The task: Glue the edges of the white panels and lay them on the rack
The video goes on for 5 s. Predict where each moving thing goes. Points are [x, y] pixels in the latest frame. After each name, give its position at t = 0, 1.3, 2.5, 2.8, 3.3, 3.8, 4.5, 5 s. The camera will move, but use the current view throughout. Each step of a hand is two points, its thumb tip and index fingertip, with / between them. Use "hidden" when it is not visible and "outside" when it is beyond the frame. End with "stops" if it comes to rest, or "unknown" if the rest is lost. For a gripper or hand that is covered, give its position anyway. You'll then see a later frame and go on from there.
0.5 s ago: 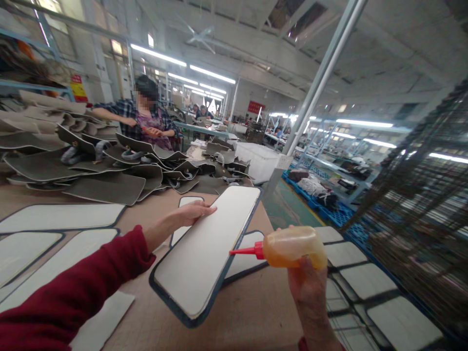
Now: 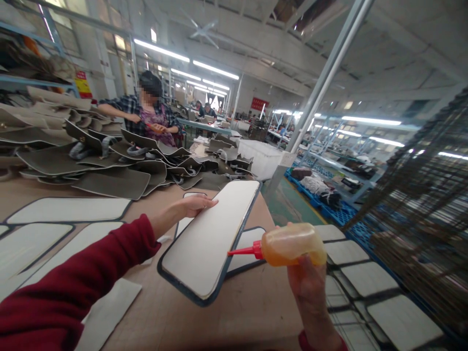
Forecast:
glue squeeze bottle with red nozzle: [290, 245] [288, 255] [276, 234] [291, 222] [301, 216] [284, 228] [260, 245] [277, 234]
white panel with dark border: [212, 239] [212, 224] [219, 236] [231, 221] [225, 231] [225, 234] [218, 243] [216, 240]
left hand: [225, 205]/[219, 207] [217, 200]/[214, 201] [228, 206]/[228, 201] [232, 206]/[233, 201] [233, 207]/[234, 197] [233, 210]/[235, 200] [231, 213]/[232, 207] [226, 211]/[226, 202]
right hand: [301, 250]/[303, 223] [301, 263]/[299, 234] [284, 238]/[288, 223] [298, 227]/[305, 212] [304, 222]/[309, 209] unknown

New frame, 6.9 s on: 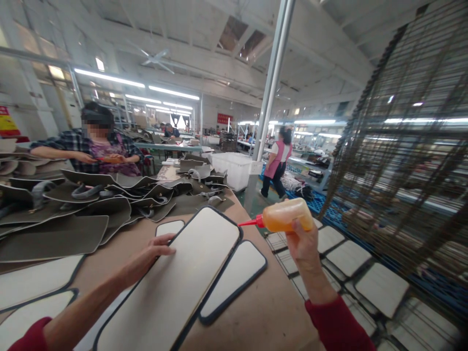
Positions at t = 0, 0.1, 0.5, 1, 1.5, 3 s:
glue squeeze bottle with red nozzle: [286, 216] [286, 217] [287, 237] [271, 247] [311, 271] [424, 342]
white panel with dark border: [179, 278] [179, 279] [177, 282] [195, 269] [218, 274] [229, 296]
left hand: [175, 247]/[176, 237] [175, 249]/[178, 238] [177, 244]/[176, 235] [185, 246]/[184, 238] [204, 262]/[212, 244] outside
right hand: [293, 217]/[294, 202] [293, 217]/[294, 201] [299, 234]/[290, 217] [278, 244]/[277, 238] [322, 266]/[312, 261] outside/[403, 320]

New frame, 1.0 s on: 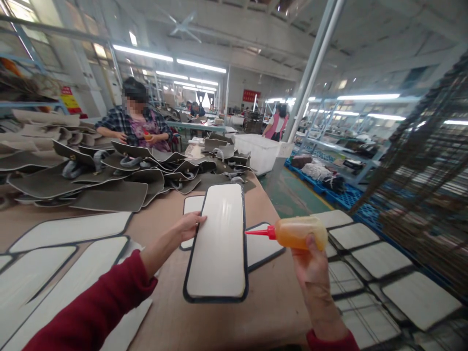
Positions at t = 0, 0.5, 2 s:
glue squeeze bottle with red nozzle: [298, 233] [341, 265] outside
white panel with dark border: [219, 240] [239, 247] [247, 268]
left hand: [211, 218]/[210, 211] [226, 235]/[234, 221] [236, 319]/[229, 315]
right hand: [308, 231]/[306, 225] [357, 263]/[342, 255] outside/[456, 341]

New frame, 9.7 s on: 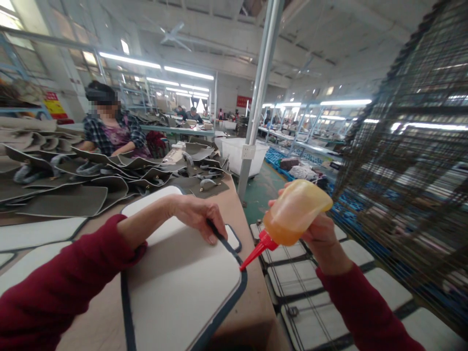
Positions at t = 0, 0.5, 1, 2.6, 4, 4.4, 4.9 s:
glue squeeze bottle with red nozzle: [293, 213] [298, 210] [291, 210] [275, 212] [277, 211] [269, 210] [255, 211]
white panel with dark border: [179, 273] [177, 266] [167, 269] [142, 273] hidden [158, 266] [157, 269]
left hand: [219, 252]/[228, 252] [213, 235]/[214, 241] [206, 232]/[204, 238] [186, 222]/[185, 221] unknown
right hand: [306, 207]/[290, 187] [314, 210]/[301, 191] [305, 209]/[298, 189] [288, 213]/[278, 194] [285, 212]/[287, 194] [274, 210]/[278, 194] [259, 211]/[264, 196]

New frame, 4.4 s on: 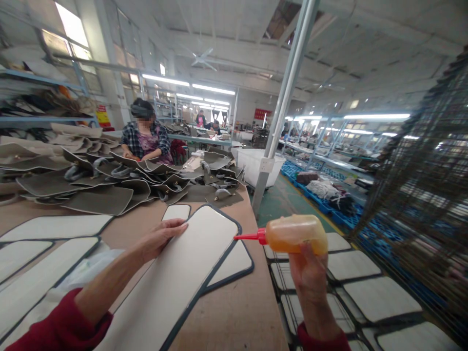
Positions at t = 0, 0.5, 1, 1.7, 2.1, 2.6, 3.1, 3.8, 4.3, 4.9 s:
glue squeeze bottle with red nozzle: [294, 235] [278, 234] [267, 235] [262, 243] [267, 246] [273, 252] [276, 254] [273, 260] [271, 261] [275, 256]
white panel with dark border: [172, 281] [170, 284] [166, 289] [164, 293] [171, 291] [179, 284] [185, 275] [185, 263] [183, 256] [181, 248]
left hand: [194, 227]/[191, 226] [187, 229]/[182, 230] [184, 232]/[176, 232] [184, 228]/[176, 232] [190, 223]/[183, 226] [195, 218]/[194, 218] [199, 213]/[201, 209] [189, 213]/[194, 210] unknown
right hand: [301, 237]/[304, 218] [283, 235]/[287, 218] [273, 236]/[276, 217] [269, 244]/[270, 216] [276, 250]/[273, 222] [284, 256]/[282, 229] [288, 258]/[284, 231] [286, 267]/[279, 233] [285, 267]/[275, 233] [287, 262]/[285, 235]

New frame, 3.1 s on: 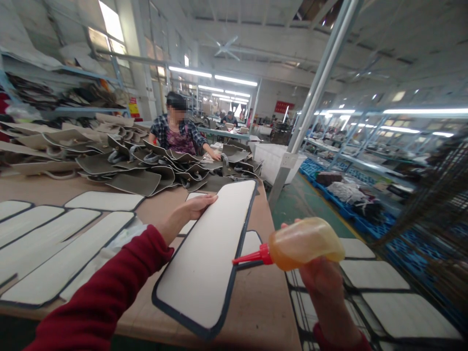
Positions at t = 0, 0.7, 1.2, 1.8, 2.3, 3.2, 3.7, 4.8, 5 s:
glue squeeze bottle with red nozzle: [303, 245] [299, 249] [298, 250] [301, 246] [306, 253] [279, 258] [323, 237] [258, 244] [267, 239]
white panel with dark border: [208, 253] [208, 243] [206, 237] [204, 230] [211, 224] [213, 217] [214, 213] [231, 221] [242, 217]
right hand: [317, 249]/[311, 225] [315, 257]/[306, 226] [313, 257]/[301, 225] [314, 254]/[311, 228] [315, 260]/[322, 237] [287, 266]/[295, 240] [339, 237]/[334, 223] [270, 238]/[259, 232] [279, 237]/[269, 233]

